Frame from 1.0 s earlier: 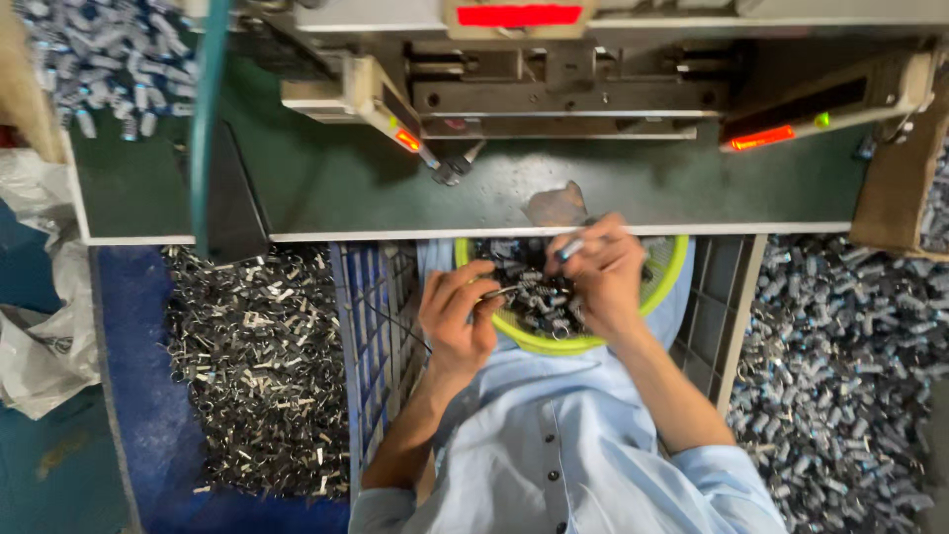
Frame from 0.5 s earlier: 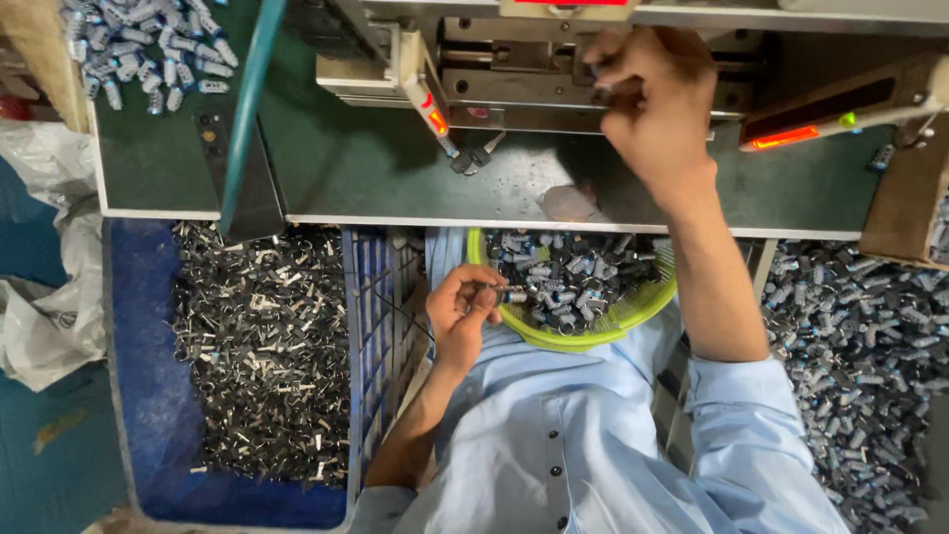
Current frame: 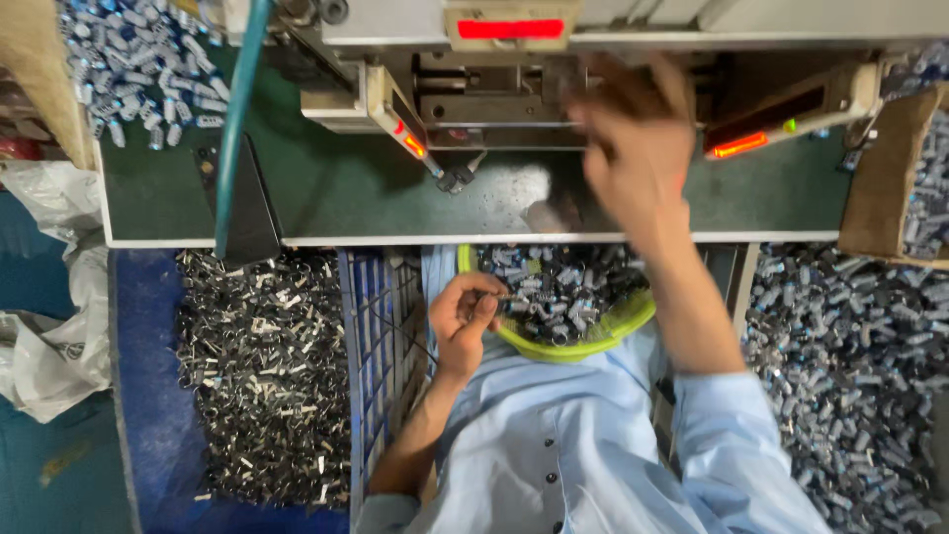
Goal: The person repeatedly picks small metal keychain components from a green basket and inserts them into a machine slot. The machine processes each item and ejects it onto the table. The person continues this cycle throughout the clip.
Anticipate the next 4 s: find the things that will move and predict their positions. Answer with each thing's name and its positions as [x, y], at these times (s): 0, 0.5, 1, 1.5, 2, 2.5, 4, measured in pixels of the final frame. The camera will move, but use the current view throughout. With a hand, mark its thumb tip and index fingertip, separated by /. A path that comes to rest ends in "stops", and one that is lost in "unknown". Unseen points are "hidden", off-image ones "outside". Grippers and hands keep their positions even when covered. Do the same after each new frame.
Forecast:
small blue-grey keychain component: [500, 303] [535, 293] [528, 298] [499, 273] [582, 223] [571, 71] hidden
small blue-grey keychain component: hidden hidden hidden hidden hidden [505, 307] [566, 288]
left hand: [491, 297]/[493, 288] [526, 314]/[524, 299] [511, 303]/[506, 298] [481, 303]/[468, 297] [261, 353]/[273, 341] [513, 312]/[510, 300] [540, 304]/[552, 292]
right hand: [589, 135]/[575, 121] [539, 299]/[539, 286] [530, 296]/[536, 279] [498, 278]/[519, 250] [573, 238]/[592, 201] [592, 73]/[584, 71] [567, 299]/[574, 279]

